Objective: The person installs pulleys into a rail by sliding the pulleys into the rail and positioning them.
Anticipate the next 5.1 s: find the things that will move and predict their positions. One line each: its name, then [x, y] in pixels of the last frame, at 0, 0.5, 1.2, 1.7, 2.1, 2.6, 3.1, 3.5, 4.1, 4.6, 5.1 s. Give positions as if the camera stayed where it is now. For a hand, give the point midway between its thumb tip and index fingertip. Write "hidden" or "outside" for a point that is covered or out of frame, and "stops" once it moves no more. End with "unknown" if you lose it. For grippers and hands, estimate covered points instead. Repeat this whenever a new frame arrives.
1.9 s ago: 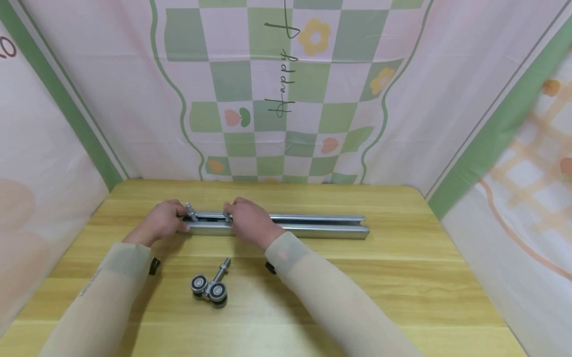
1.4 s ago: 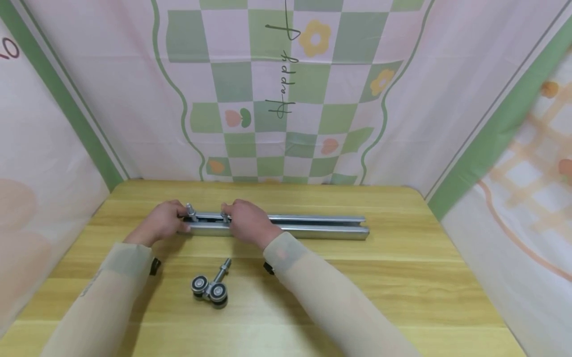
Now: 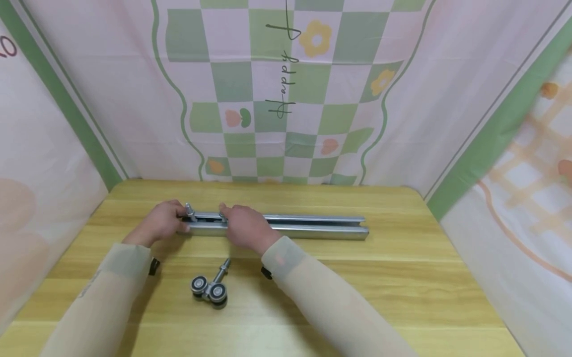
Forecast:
metal four-wheel pulley with bolt: [211, 287] [211, 287] [211, 286] [212, 286] [219, 287] [227, 288] [245, 285] [250, 283] [253, 277] [259, 273] [263, 271]
right hand: [237, 216] [242, 222] [239, 263] [235, 270] [240, 271] [244, 272] [258, 271] [262, 269] [261, 255] [266, 249] [271, 245]

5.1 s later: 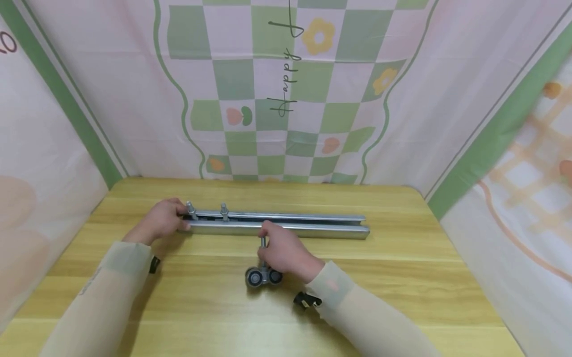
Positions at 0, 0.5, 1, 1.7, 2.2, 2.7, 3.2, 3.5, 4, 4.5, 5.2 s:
metal four-wheel pulley with bolt: [264, 270] [277, 271] [285, 273] [289, 279] [289, 279] [292, 279] [298, 278] [305, 277] [320, 273] [337, 267] [358, 259]
right hand: [272, 244] [286, 246] [299, 253] [306, 269] [307, 271] [309, 271] [315, 269] [321, 269] [337, 262] [355, 255] [376, 246]

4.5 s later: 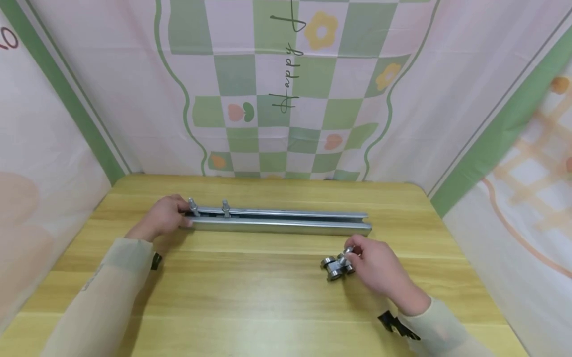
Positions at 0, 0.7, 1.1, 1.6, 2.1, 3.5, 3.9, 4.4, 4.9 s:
metal four-wheel pulley with bolt: [339, 265] [360, 256] [374, 250] [392, 243] [406, 239] [398, 228] [389, 225] [383, 225] [380, 224]
right hand: [357, 253] [379, 244] [393, 238] [411, 231] [425, 224] [423, 213] [413, 211] [403, 211] [398, 211]

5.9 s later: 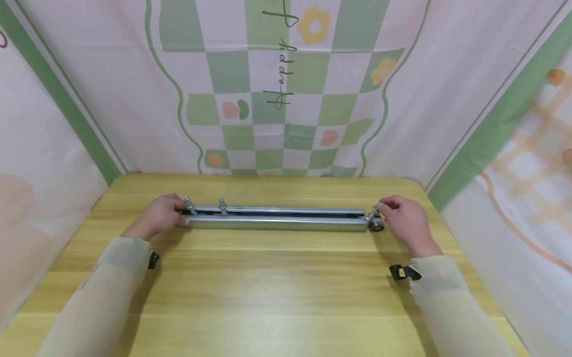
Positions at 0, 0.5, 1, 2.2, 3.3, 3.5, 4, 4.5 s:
metal four-wheel pulley with bolt: [372, 219] [367, 217] [361, 214] [338, 212] [307, 212] [301, 212] [287, 211] [275, 211]
right hand: [391, 203] [384, 203] [378, 202] [353, 203] [319, 202] [313, 202] [298, 202] [286, 202]

